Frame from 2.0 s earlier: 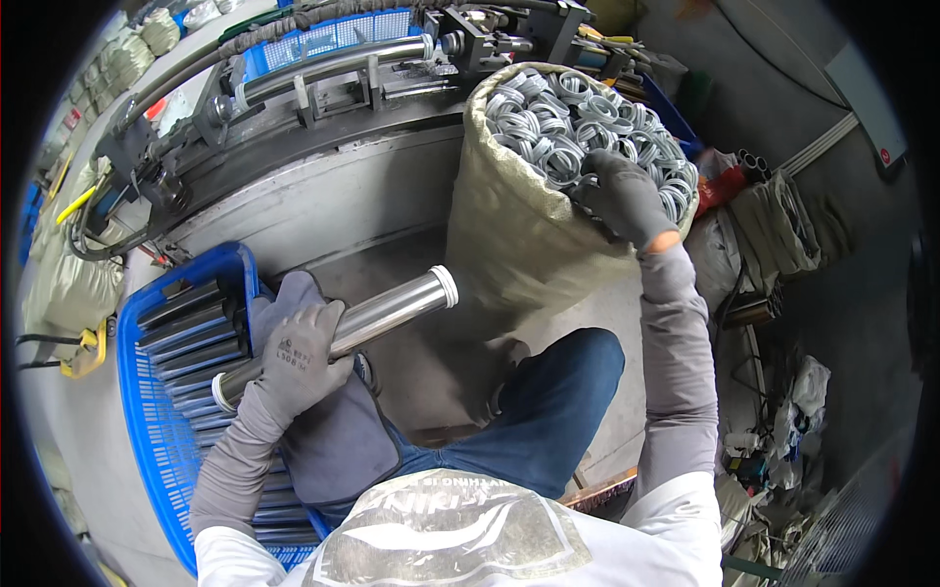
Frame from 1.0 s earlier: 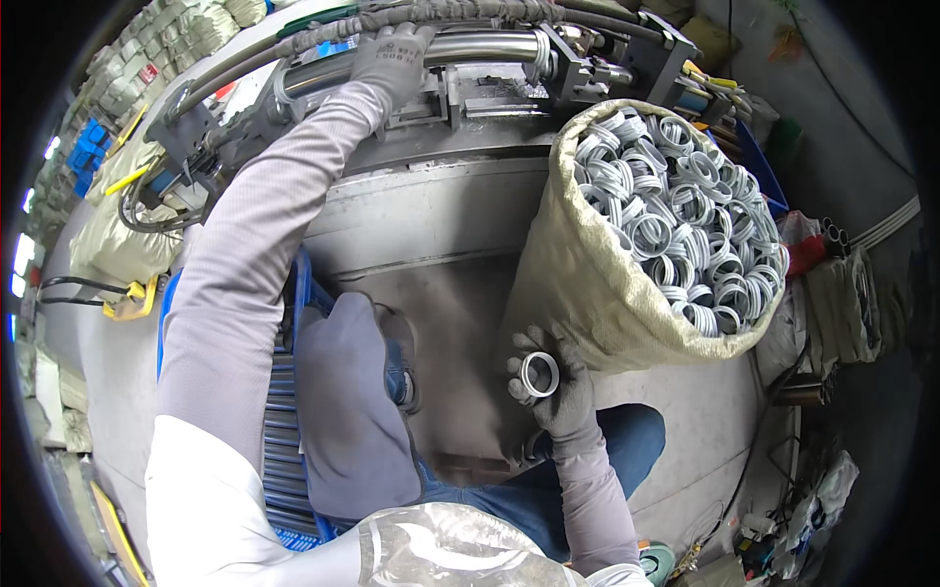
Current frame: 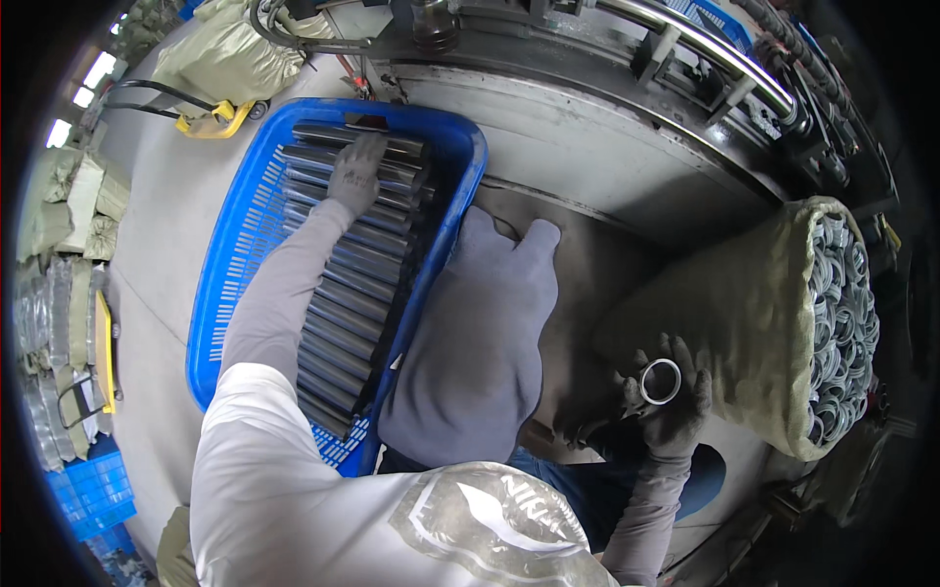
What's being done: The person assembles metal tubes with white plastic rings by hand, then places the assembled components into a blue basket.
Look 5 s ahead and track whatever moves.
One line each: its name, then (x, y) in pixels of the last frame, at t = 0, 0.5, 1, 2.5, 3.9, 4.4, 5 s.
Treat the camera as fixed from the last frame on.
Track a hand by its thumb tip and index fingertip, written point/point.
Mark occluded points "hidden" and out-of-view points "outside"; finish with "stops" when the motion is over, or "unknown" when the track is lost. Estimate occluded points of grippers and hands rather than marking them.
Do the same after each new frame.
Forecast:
shiny steel tube: (357, 148) (362, 174) (531, 320) (692, 96) (597, 343) (588, 340) (566, 323)
white plastic ring: (660, 382) (687, 377) (728, 440) (672, 381) (524, 375) (504, 361) (457, 361)
white plastic ring: hidden hidden hidden hidden (711, 382) (696, 368) (676, 350)
left hand: (373, 181)/(388, 146) (381, 179)/(389, 158) (588, 356)/(604, 329) (659, 224)/(670, 159) (585, 358)/(607, 327) (578, 357)/(599, 328) (542, 346)/(573, 301)
right hand: (705, 374)/(676, 341) (704, 362)/(681, 334) (669, 359)/(678, 323) (826, 335)/(845, 319) (720, 370)/(716, 351) (713, 359)/(701, 343) (840, 416)/(842, 413)

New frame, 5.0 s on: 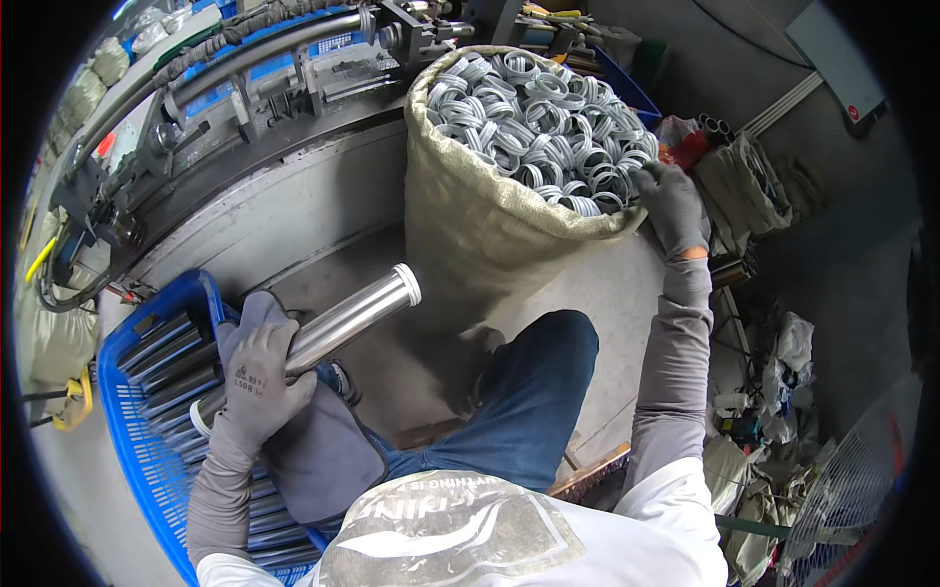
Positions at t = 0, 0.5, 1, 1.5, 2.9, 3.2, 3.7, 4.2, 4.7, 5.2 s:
shiny steel tube: (305, 346) (296, 329) (270, 58) hidden hidden hidden hidden hidden (271, 77) (271, 77)
shiny steel tube: hidden hidden hidden hidden (285, 378) (290, 372) (290, 372) (293, 376) (311, 285) (309, 296)
white plastic ring: (200, 418) (188, 400) (162, 124) hidden (180, 125) stops
white plastic ring: (407, 285) (405, 268) (379, 25) hidden hidden hidden hidden hidden (373, 43) (373, 43)
white plastic ring: hidden hidden (426, 291) (456, 279) (389, 286) (396, 308) (402, 321) (340, 339) (266, 362) (186, 386)
left hand: (306, 375)/(295, 329) (289, 357)/(281, 305) (271, 80)/(271, 48) (266, 151)/(266, 110) (344, 367)/(329, 333) (348, 358)/(333, 327) (348, 366)/(333, 311) (361, 359)/(347, 330) (318, 369)/(310, 312) (284, 321)/(272, 276)
right hand: (636, 170)/(642, 166) (599, 148)/(596, 142) (435, 296)/(423, 260) (469, 280)/(450, 264) (399, 283)/(396, 265) (407, 301)/(393, 274) (399, 308)/(381, 292) (395, 303)/(379, 301) (462, 268)/(445, 249) (561, 167)/(581, 136)

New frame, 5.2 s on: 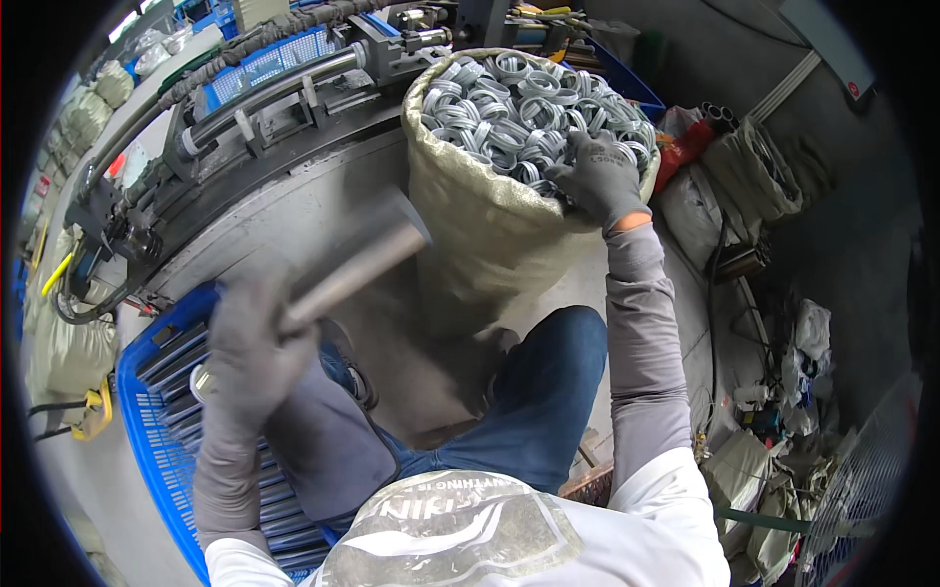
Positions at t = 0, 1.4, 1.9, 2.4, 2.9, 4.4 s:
shiny steel tube: (316, 298) (333, 341) (332, 345) (273, 282) (275, 78) (260, 103)
white plastic ring: (200, 384) (224, 396) (225, 396) (162, 339) (178, 138) hidden
white plastic ring: hidden (457, 289) (428, 264) (389, 230) (371, 41) hidden
left hand: (292, 322)/(280, 280) (354, 361)/(342, 315) (353, 366)/(342, 316) (287, 298)/(286, 243) (286, 87)/(292, 50) (256, 421)/(248, 407)
right hand: (557, 162)/(576, 131) (462, 269)/(434, 262) (444, 279)/(431, 265) (566, 164)/(578, 120) (584, 175)/(571, 134) (467, 294)/(459, 275)

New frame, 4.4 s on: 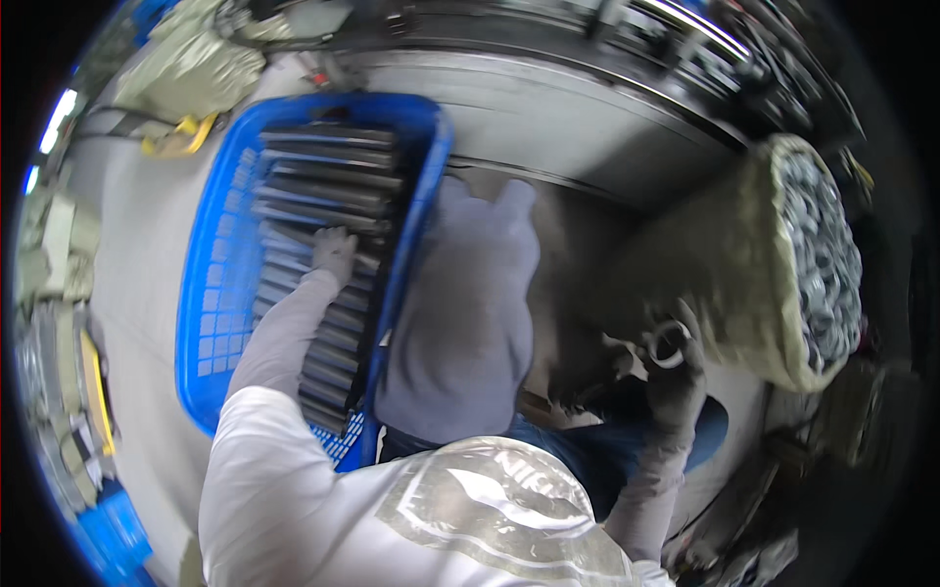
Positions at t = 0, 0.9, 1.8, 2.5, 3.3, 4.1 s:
shiny steel tube: (326, 242) (588, 314) (623, 102) (597, 301) (604, 312) (614, 319)
white plastic ring: (667, 345) (681, 339) (605, 264) (417, 299) (424, 290) (431, 296)
white plastic ring: hidden hidden hidden (820, 311) (679, 318) hidden
left hand: (346, 259)/(347, 240) (563, 324)/(598, 270) (550, 58)/(530, 1) (536, 288)/(564, 233) (548, 307)/(572, 259) (548, 309)/(579, 251)
right hand: (687, 334)/(676, 303) (654, 297)/(630, 276) (826, 322)/(834, 312) (813, 327)/(807, 315) (665, 342)/(678, 279) (670, 277)/(656, 263)

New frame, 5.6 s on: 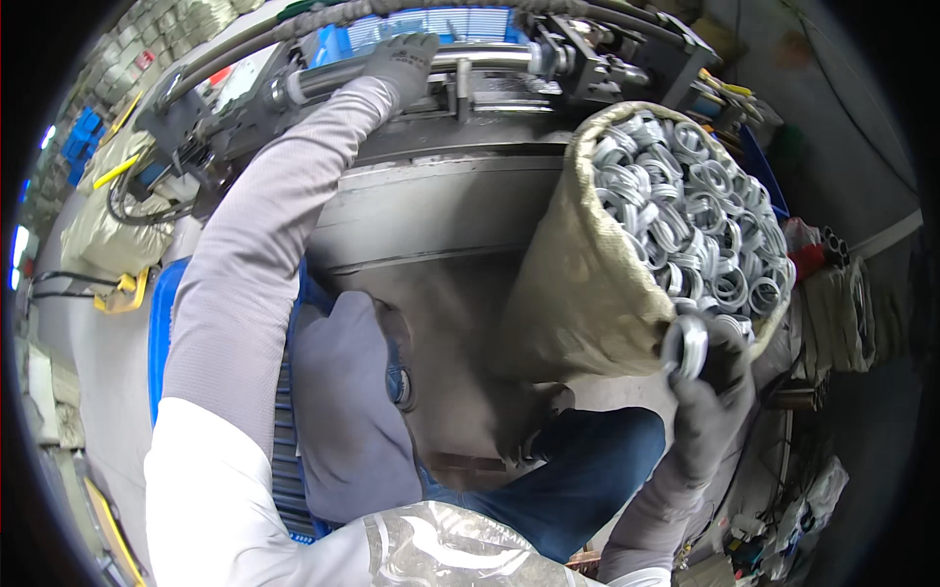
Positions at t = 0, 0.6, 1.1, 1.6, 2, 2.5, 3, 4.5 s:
shiny steel tube: hidden (259, 376) (255, 339) (359, 394) (369, 391) (404, 352) (257, 242) (395, 390)
white plastic ring: (686, 346) (581, 368) (532, 363) (500, 377) (459, 379) (393, 380) (313, 379) (255, 394)
left hand: (418, 78)/(433, 38) (279, 395)/(276, 371) (268, 346)/(271, 330) (419, 397)/(415, 367) (432, 395)/(431, 365) (437, 454)/(436, 420) (309, 279)/(303, 227) (417, 399)/(420, 358)
right hand: (680, 368)/(707, 307) (597, 354)/(581, 362) (549, 344)/(530, 329) (499, 359)/(485, 340) (502, 357)/(485, 346) (547, 365)/(543, 340) (744, 275)/(782, 249) (542, 352)/(518, 332)

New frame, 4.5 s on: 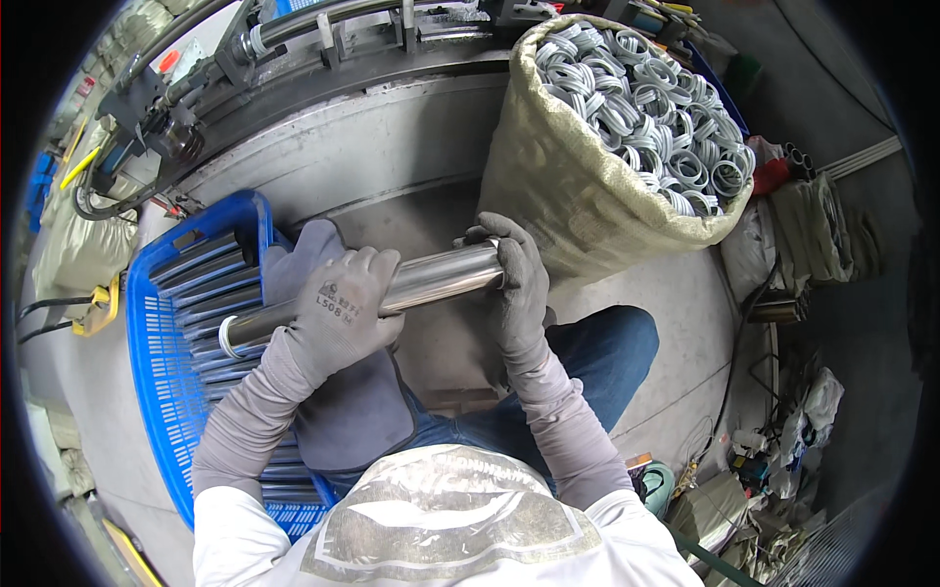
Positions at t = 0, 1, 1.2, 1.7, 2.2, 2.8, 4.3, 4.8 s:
shiny steel tube: (367, 293) (349, 295) (349, 296) (320, 121) outside (349, 8) stops
white plastic ring: (229, 336) (219, 359) (219, 357) (170, 201) (252, 30) hidden (256, 37) (256, 37)
white plastic ring: (498, 261) (474, 247) (474, 247) (479, 72) outside hidden hidden outside
white plastic ring: hidden hidden hidden hidden (473, 287) (512, 261) (483, 277) (457, 265)
left hand: (392, 312)/(389, 267) (351, 315)/(346, 261) (351, 315)/(348, 259) (334, 157)/(334, 97) (378, 4)/outside (246, 306)/(242, 285) (397, 320)/(388, 281) (411, 313)/(415, 260)
right hand: (507, 237)/(481, 225) (681, 173)/(684, 160) (672, 180)/(680, 173) (686, 163)/(691, 151) (472, 306)/(468, 261) (506, 267)/(501, 254) (490, 251)/(467, 245) (476, 254)/(466, 242)

